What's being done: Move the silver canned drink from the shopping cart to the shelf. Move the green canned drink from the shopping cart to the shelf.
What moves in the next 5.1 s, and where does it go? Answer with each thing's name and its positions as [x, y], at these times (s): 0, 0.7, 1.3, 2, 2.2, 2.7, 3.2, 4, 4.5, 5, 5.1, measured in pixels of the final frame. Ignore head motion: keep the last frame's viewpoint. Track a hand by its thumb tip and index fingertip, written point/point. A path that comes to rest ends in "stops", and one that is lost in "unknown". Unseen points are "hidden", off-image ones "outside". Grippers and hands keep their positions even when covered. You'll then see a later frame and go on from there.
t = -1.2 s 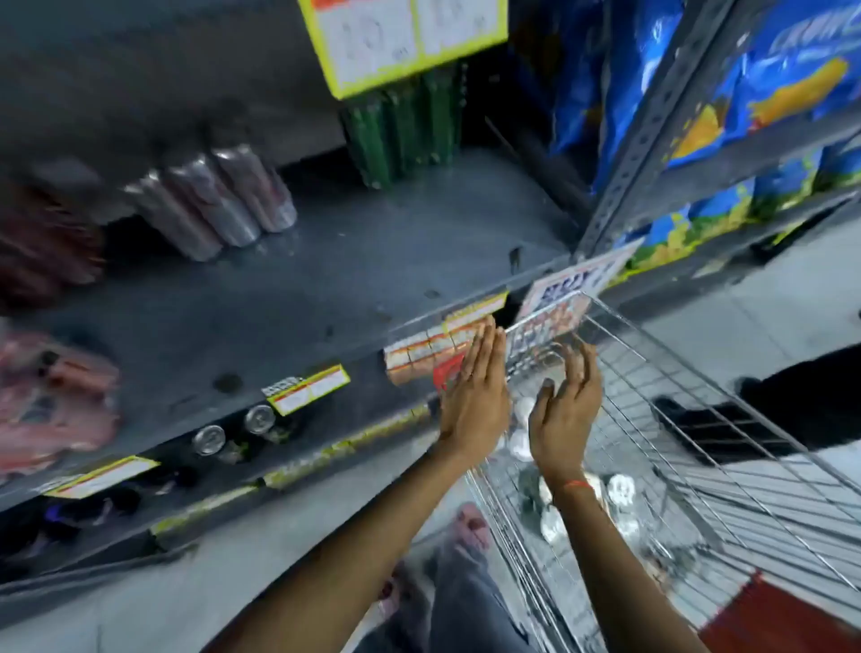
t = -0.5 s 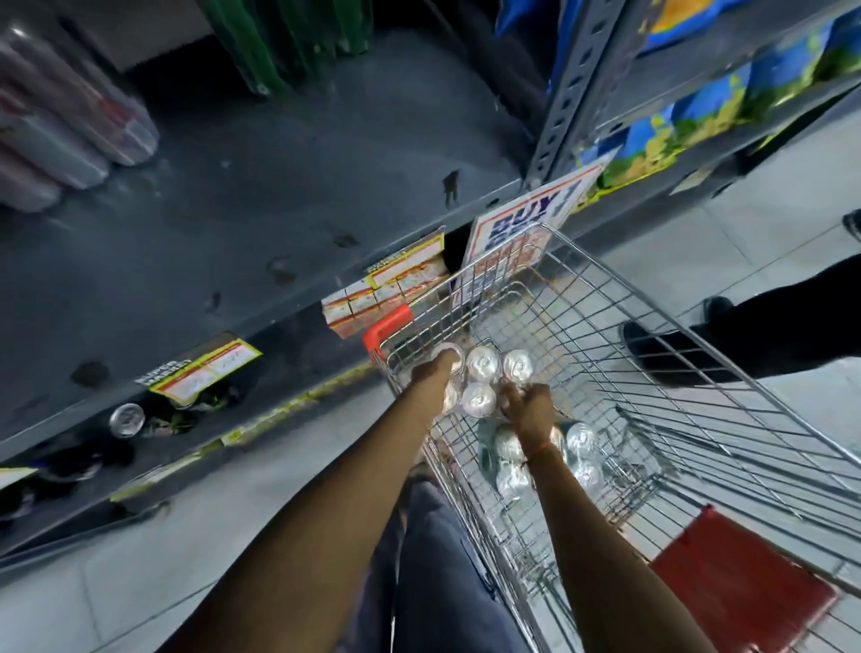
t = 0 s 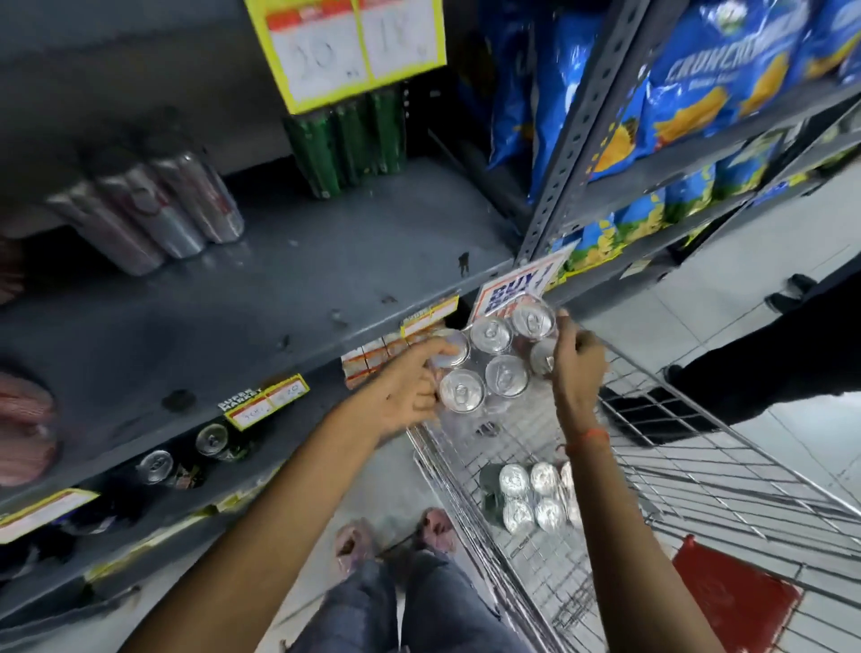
silver Diet Coke can six-pack: [492, 369] [217, 297] [180, 321] stops
green can six-pack: [533, 495] hidden hidden [545, 492] [542, 494] [540, 484] [528, 371] [393, 212] [397, 215] [415, 211] [427, 211]
left hand: [461, 351]/[456, 379] [72, 316]/[93, 305] [233, 337]/[155, 292] [529, 472]/[504, 454] [526, 488]/[513, 494] [518, 482]/[514, 494] [477, 380]/[483, 386] [359, 227]/[355, 235] [411, 275]/[371, 278] [420, 278]/[388, 279] [429, 278]/[398, 277]
right hand: [563, 309]/[552, 343] [246, 223]/[237, 236] [280, 240]/[288, 220] [561, 494]/[589, 499] [559, 498]/[568, 511] [559, 483]/[562, 497] [575, 331]/[588, 370] [421, 156]/[439, 168] [477, 196]/[456, 201] [471, 244]/[460, 216] [479, 249]/[472, 216]

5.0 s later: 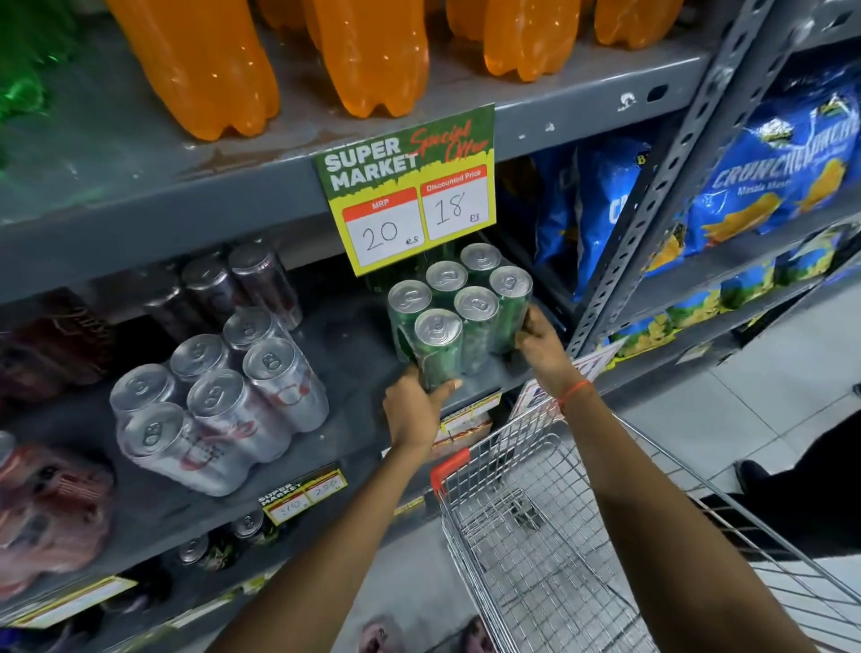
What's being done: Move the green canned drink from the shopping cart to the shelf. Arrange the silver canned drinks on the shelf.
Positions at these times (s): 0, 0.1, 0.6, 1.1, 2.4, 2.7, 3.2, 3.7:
silver Diet Coke can six-pack: [222, 407] [222, 407] [222, 407] [222, 407] [261, 384] [270, 390] [273, 390] [267, 392]
green can six-pack: [460, 311] [472, 312] [479, 313] [481, 312] [475, 321] stops
left hand: [463, 379]/[431, 376] [472, 380]/[440, 374] [472, 384]/[443, 376] [471, 384]/[445, 377] [238, 471]/[200, 463] [235, 481]/[204, 466] [233, 480]/[201, 462] [231, 487]/[203, 476]
right hand: [515, 343]/[504, 314] [523, 347]/[516, 314] [525, 354]/[527, 322] [527, 353]/[531, 320] [269, 413]/[289, 393] [277, 424]/[301, 402] [277, 429]/[303, 407] [267, 430]/[299, 401]

